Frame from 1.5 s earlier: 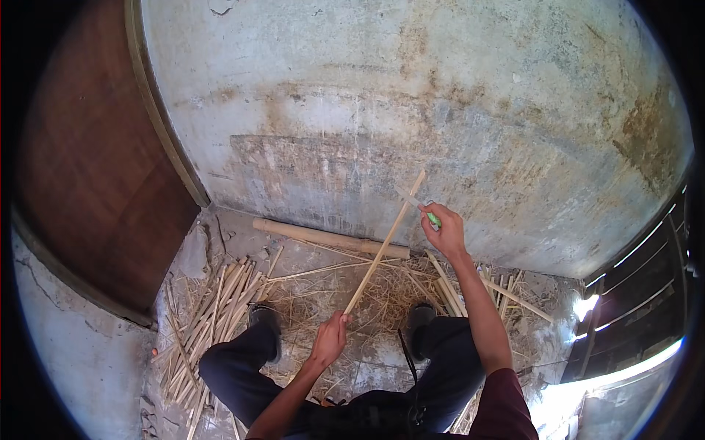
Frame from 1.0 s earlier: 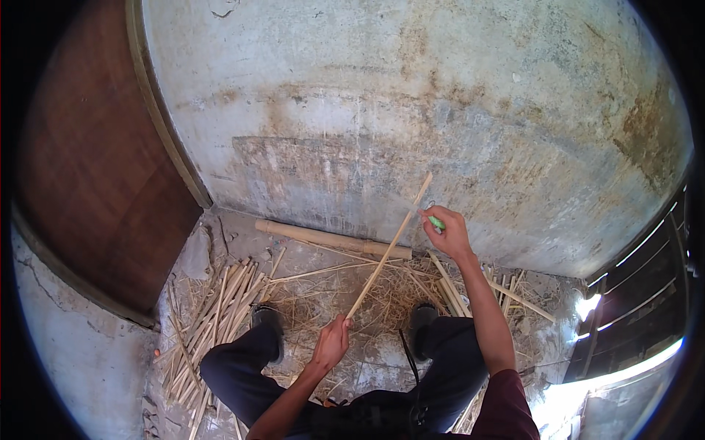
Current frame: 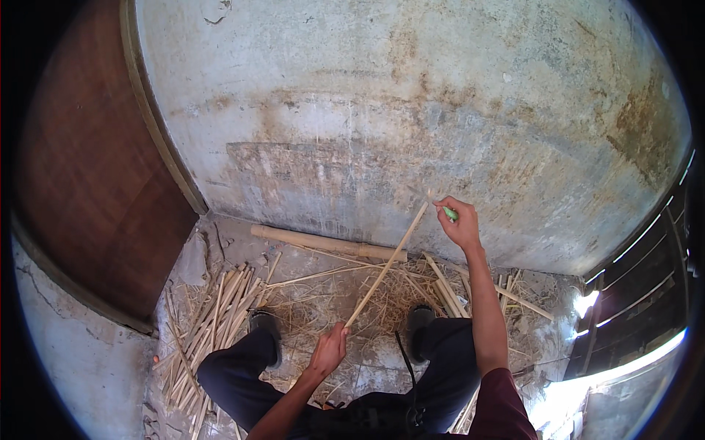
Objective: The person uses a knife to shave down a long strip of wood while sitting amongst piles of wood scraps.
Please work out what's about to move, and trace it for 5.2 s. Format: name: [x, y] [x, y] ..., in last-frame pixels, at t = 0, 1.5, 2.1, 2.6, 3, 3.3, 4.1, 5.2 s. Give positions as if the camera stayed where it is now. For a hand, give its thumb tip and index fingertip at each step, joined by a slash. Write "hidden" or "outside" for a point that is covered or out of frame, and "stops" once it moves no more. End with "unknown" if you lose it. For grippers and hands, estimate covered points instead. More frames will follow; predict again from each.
long pale wood strip: [382, 273] [352, 259] [345, 253] [340, 252] [341, 253] [344, 252] [346, 247] [365, 259]
knife with green handle: [438, 205] [397, 229] [333, 294] [331, 300] [331, 302] [331, 303] [336, 295] [415, 216]
left hand: [343, 329]/[344, 331] [327, 316]/[340, 323] [326, 312]/[336, 318] [326, 313]/[330, 312] [328, 315]/[331, 313] [329, 316]/[334, 311] [332, 312]/[336, 306] [341, 322]/[347, 316]
right hand: [438, 211]/[437, 206] [401, 236]/[398, 227] [347, 303]/[341, 296] [344, 308]/[339, 302] [346, 309]/[342, 306] [348, 307]/[342, 305] [354, 302]/[342, 298] [416, 221]/[412, 217]

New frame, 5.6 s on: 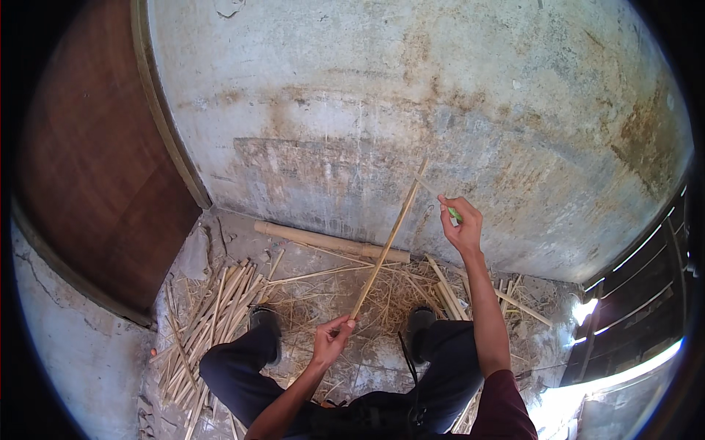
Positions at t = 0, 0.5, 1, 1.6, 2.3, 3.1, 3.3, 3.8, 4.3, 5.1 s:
long pale wood strip: [381, 260] [396, 275] [324, 245] [347, 239] [350, 246] [345, 246] [345, 246] [349, 247] [347, 244] [377, 261]
knife with green handle: [443, 201] [471, 218] [439, 214] [379, 232] [342, 282] [338, 294] [339, 292] [345, 284] [355, 263] [415, 217]
left hand: [354, 323]/[358, 319] [357, 330]/[356, 324] [323, 306]/[323, 303] [324, 309]/[337, 304] [330, 310]/[338, 303] [327, 309]/[336, 306] [328, 308]/[337, 306] [330, 307]/[338, 305] [331, 305]/[337, 302] [347, 318]/[351, 316]
right hand: [445, 206]/[443, 201] [473, 217]/[473, 218] [437, 219]/[443, 209] [389, 240]/[377, 240] [356, 290]/[351, 282] [351, 302]/[347, 300] [352, 300]/[349, 297] [358, 291]/[354, 288] [371, 272]/[366, 267] [419, 222]/[418, 221]

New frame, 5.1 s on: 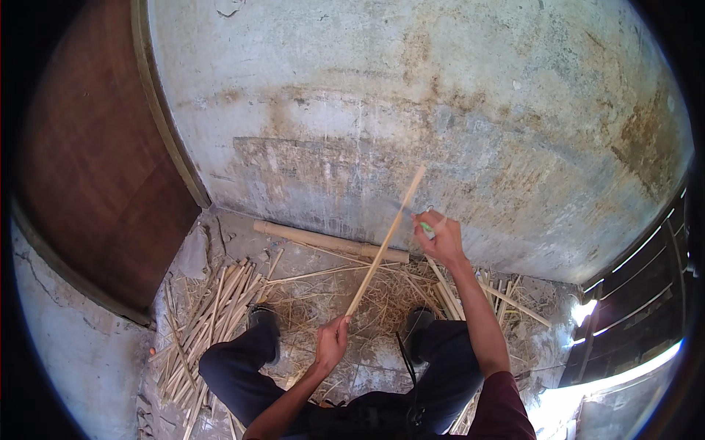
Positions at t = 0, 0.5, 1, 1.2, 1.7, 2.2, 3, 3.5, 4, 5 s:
long pale wood strip: [377, 262] [379, 265] [380, 269] [365, 267] [349, 218] [200, 280] [245, 264] [345, 288] [350, 280] [435, 184]
knife with green handle: [414, 218] [416, 217] [464, 204] [489, 202] [462, 215] [397, 248] [402, 258] [441, 244] [454, 233] [423, 264]
left hand: [346, 319]/[350, 316] [347, 323]/[349, 319] [342, 327]/[344, 322] [338, 327]/[340, 325] [321, 301]/[331, 298] [203, 288]/[221, 273] [220, 273]/[234, 263] [249, 335]/[222, 316] [236, 324]/[223, 314] [343, 330]/[332, 342]
right hand: [419, 223]/[418, 222] [425, 225]/[423, 222] [464, 206]/[464, 201] [492, 208]/[493, 205] [456, 218]/[460, 208] [391, 250]/[387, 253] [388, 276]/[389, 266] [429, 264]/[433, 249] [442, 252]/[448, 238] [425, 249]/[420, 242]

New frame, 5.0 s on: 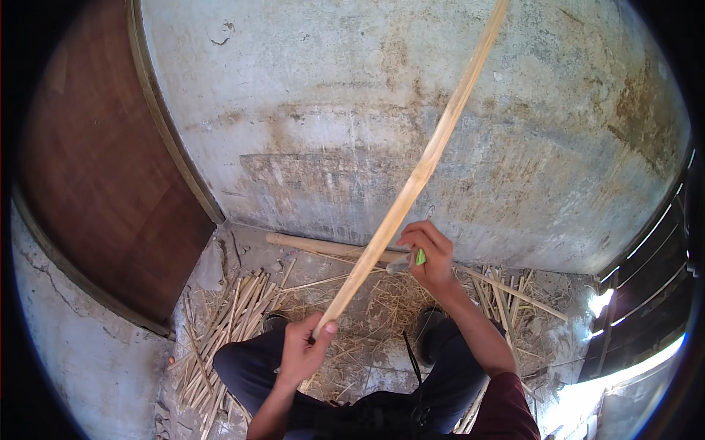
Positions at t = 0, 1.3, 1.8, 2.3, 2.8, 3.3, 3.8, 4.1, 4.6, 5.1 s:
long pale wood strip: [416, 181] [388, 149] [412, 155] [399, 155] [398, 151] [419, 176] [408, 190] [406, 203] [391, 213] [388, 216]
knife with green handle: [410, 258] [380, 234] [391, 231] [360, 273] [357, 275] [414, 204] [404, 215] [430, 199] [438, 192] [430, 258]
left hand: [336, 324]/[327, 336] [361, 312]/[360, 317] [349, 305]/[343, 317] [342, 308]/[339, 320] [342, 314]/[337, 320] [351, 329]/[345, 337] [335, 340]/[334, 342] [336, 347]/[327, 354] [327, 350]/[316, 359] [319, 349]/[307, 359]
right hand: [412, 245]/[405, 238] [385, 227]/[389, 229] [400, 225]/[398, 223] [364, 263]/[363, 247] [360, 265]/[359, 242] [417, 205]/[416, 205] [413, 213]/[412, 211] [423, 201]/[422, 205] [433, 213]/[430, 218] [432, 267]/[434, 263]

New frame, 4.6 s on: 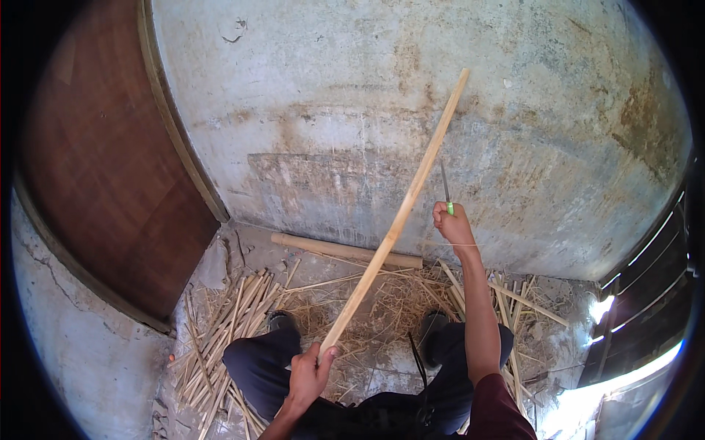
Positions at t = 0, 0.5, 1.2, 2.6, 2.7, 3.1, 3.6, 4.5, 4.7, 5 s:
long pale wood strip: [402, 216] [399, 219] [384, 168] [408, 186] [404, 190] [422, 216] [405, 204] [409, 200] [403, 193] [402, 192]
knife with green handle: [447, 196] [436, 261] [356, 283] [412, 215] [407, 219] [480, 194] [435, 207] [419, 225] [410, 238] [379, 261]
left hand: [336, 351]/[323, 359] [328, 350]/[315, 359] [332, 331]/[334, 351] [351, 341]/[345, 347] [349, 344]/[342, 349] [346, 360]/[334, 367] [337, 346]/[328, 356] [362, 324]/[349, 304] [356, 316]/[357, 316] [356, 310]/[354, 314]
right hand: [442, 217]/[439, 222] [438, 270]/[440, 267] [378, 271]/[376, 270] [426, 221]/[423, 218] [426, 220]/[424, 216] [472, 204]/[466, 209] [421, 226]/[404, 211] [383, 258]/[380, 242] [391, 261]/[383, 251] [403, 260]/[395, 257]

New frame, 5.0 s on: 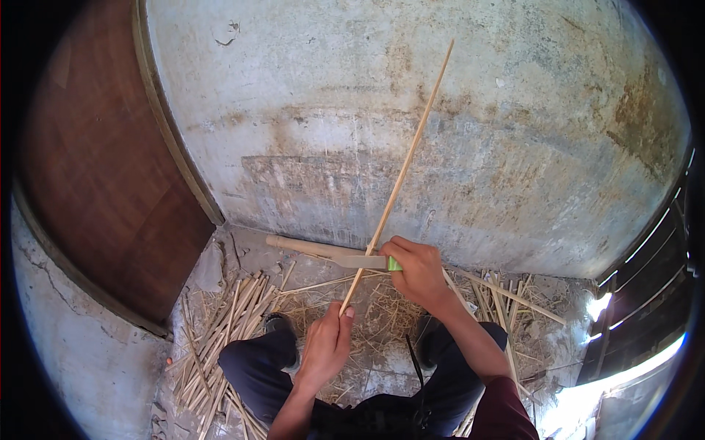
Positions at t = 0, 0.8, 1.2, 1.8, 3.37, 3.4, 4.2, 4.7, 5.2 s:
long pale wood strip: [394, 192] [381, 208] [380, 206] [380, 207] [360, 232] [359, 233] [375, 215] [372, 214] [381, 233]
knife with green handle: [372, 262] [364, 256] [363, 260] [363, 265] [419, 222] [409, 227] [360, 282] [362, 279] [414, 220]
left hand: [350, 312]/[347, 316] [344, 314]/[340, 310] [339, 316]/[334, 314] [346, 313]/[339, 316] [321, 339]/[316, 341] [321, 337]/[316, 340] [340, 328]/[332, 332] [338, 331]/[329, 336] [339, 349]/[328, 351]
right hand: [396, 260]/[388, 258] [388, 261]/[387, 255] [382, 263]/[381, 255] [382, 265]/[378, 259] [428, 221]/[424, 218] [418, 227]/[414, 224] [367, 276]/[364, 268] [371, 270]/[368, 266] [422, 228]/[415, 217]

